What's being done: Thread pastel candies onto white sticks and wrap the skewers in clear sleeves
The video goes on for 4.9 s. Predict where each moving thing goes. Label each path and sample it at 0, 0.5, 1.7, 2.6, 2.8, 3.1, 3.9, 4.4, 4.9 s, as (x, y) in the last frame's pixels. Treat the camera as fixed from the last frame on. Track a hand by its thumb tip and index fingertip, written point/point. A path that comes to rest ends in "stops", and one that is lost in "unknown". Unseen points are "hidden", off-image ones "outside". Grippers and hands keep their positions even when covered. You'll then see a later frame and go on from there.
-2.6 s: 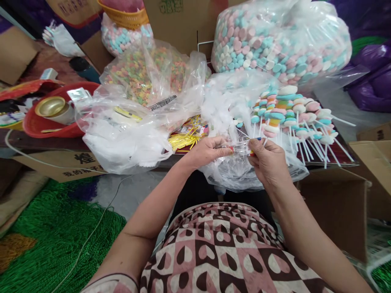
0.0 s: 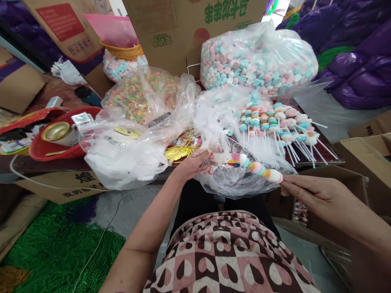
white-tipped pastel candy skewer: (260, 169) (264, 168) (272, 167) (240, 165) (239, 162) (238, 157) (234, 147) (228, 133) (226, 130)
clear printed candy sleeve: (222, 159) (225, 159) (225, 159) (222, 156) (220, 147) (228, 146) (229, 141) (226, 133) (227, 133)
left hand: (212, 151)/(210, 162) (212, 151)/(207, 162) (213, 152)/(211, 162) (197, 136)/(218, 141) (201, 136)/(222, 132) (234, 139)/(235, 137) (242, 143)/(241, 142) (238, 153)/(240, 158) (237, 154)/(233, 161)
right hand: (283, 185)/(276, 188) (292, 181)/(284, 175) (308, 182)/(298, 174) (262, 180)/(258, 177) (255, 177)/(251, 175) (251, 174)/(247, 172) (241, 165)/(240, 176) (242, 167)/(237, 169) (242, 165)/(237, 166)

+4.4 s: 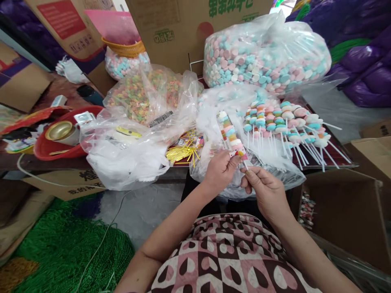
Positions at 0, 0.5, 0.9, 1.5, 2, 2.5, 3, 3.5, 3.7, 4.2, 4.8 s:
white-tipped pastel candy skewer: (231, 134) (229, 132) (217, 137) (244, 165) (243, 155) (176, 138) (161, 138) (183, 139) (197, 139) (207, 141) (223, 155)
clear printed candy sleeve: (230, 134) (230, 135) (218, 139) (244, 165) (243, 155) (176, 138) (161, 138) (183, 139) (197, 139) (207, 141) (223, 155)
gold twist tie: hidden hidden hidden hidden hidden hidden (190, 160) (191, 150) (198, 154) (207, 158) (216, 168)
left hand: (242, 156)/(244, 161) (241, 157)/(236, 164) (237, 145)/(237, 136) (238, 192)/(242, 204) (238, 174)/(239, 184) (179, 151)/(184, 161) (167, 147)/(172, 154) (188, 148)/(192, 156) (203, 152)/(202, 159) (205, 153)/(208, 163) (218, 164)/(212, 180)
right hand: (246, 170)/(240, 172) (246, 169)/(240, 170) (237, 173)/(232, 175) (253, 155)/(241, 148) (227, 165)/(229, 157) (195, 157)/(189, 157) (193, 158)/(192, 160) (194, 144)/(198, 143) (201, 155)/(203, 154) (210, 160)/(209, 158) (213, 167)/(208, 162)

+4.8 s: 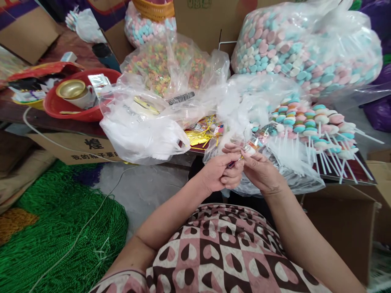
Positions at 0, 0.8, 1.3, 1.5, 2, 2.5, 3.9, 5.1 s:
white-tipped pastel candy skewer: (254, 144) (243, 125) (254, 134) (264, 141) (252, 131) (249, 129) (245, 147) hidden
clear printed candy sleeve: (254, 144) (243, 125) (254, 134) (264, 141) (252, 131) (249, 129) (246, 150) hidden
gold twist tie: (242, 156) (239, 144) (241, 149) (246, 155) (241, 149) (241, 146) (254, 169) hidden
left hand: (244, 152)/(237, 167) (238, 138)/(241, 151) (243, 145)/(239, 161) (249, 153)/(242, 168) (242, 140)/(240, 158) unknown
right hand: (241, 154)/(232, 149) (245, 145)/(242, 148) (242, 149)/(242, 154) (245, 155)/(241, 145) (242, 148)/(241, 152) (245, 150)/(241, 154) (257, 167)/(255, 167) unknown

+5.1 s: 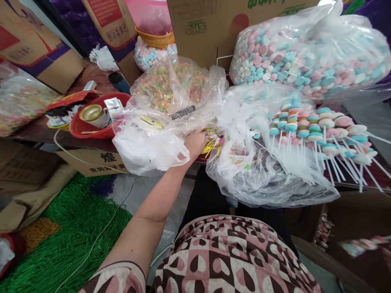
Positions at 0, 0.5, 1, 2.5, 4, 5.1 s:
clear printed candy sleeve: hidden hidden hidden (213, 131) (242, 145) (261, 160)
left hand: (208, 138)/(206, 137) (206, 132)/(204, 137) (209, 134)/(207, 134) (206, 127)/(205, 127) (239, 144)/(238, 146) (255, 150)/(244, 160)

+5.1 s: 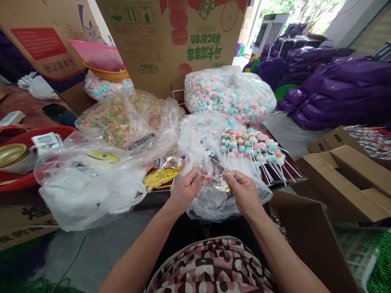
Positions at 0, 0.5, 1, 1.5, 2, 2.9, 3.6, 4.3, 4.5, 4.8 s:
clear printed candy sleeve: (214, 181) (219, 182) (218, 180) (205, 179) (193, 169) (193, 171) (197, 181) (197, 178) (192, 169) (193, 166)
blue-tipped pastel candy skewer: hidden hidden hidden (230, 142) (232, 141) (226, 180) (230, 185) (212, 186) (209, 179) (208, 179)
left hand: (206, 174)/(201, 184) (211, 172)/(207, 183) (210, 171)/(206, 184) (193, 167)/(192, 177) (180, 162)/(182, 173) (180, 163)/(183, 174) (185, 169)/(187, 177) (181, 165)/(195, 164) (167, 161)/(192, 149) (203, 160)/(204, 152)
right hand: (224, 173)/(225, 182) (226, 171)/(223, 175) (229, 172)/(227, 173) (225, 162)/(224, 161) (233, 154)/(233, 160) (246, 205)/(243, 208) (258, 198)/(256, 196) (242, 202)/(242, 205) (236, 199)/(235, 202) (230, 200)/(228, 200)

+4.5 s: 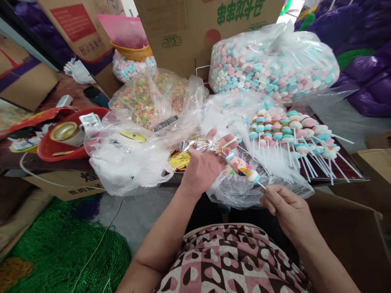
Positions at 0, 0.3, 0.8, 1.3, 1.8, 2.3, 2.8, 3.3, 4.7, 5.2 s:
clear printed candy sleeve: (219, 152) (220, 149) (229, 153) (224, 137) (212, 153) (214, 149) (213, 160) (210, 155) (232, 152) (230, 153)
blue-tipped pastel candy skewer: (239, 164) (239, 164) (240, 165) (233, 152) (221, 167) (220, 158) (214, 164) (209, 157) (231, 154) (229, 155)
left hand: (197, 140)/(222, 130) (238, 143)/(236, 134) (252, 155)/(247, 141) (252, 162)/(250, 158) (221, 141)/(226, 144) (243, 161)/(240, 164) (220, 147)/(218, 157) (215, 151)/(222, 153) (232, 171)/(226, 177) (232, 170)/(227, 179)
right hand: (266, 189)/(264, 192) (260, 190)/(256, 189) (258, 188)/(251, 197) (244, 187)/(236, 185) (238, 193)/(231, 198) (238, 185)/(235, 187) (239, 186)/(233, 191) (231, 189)/(225, 187) (240, 166)/(235, 167) (237, 167)/(232, 165)

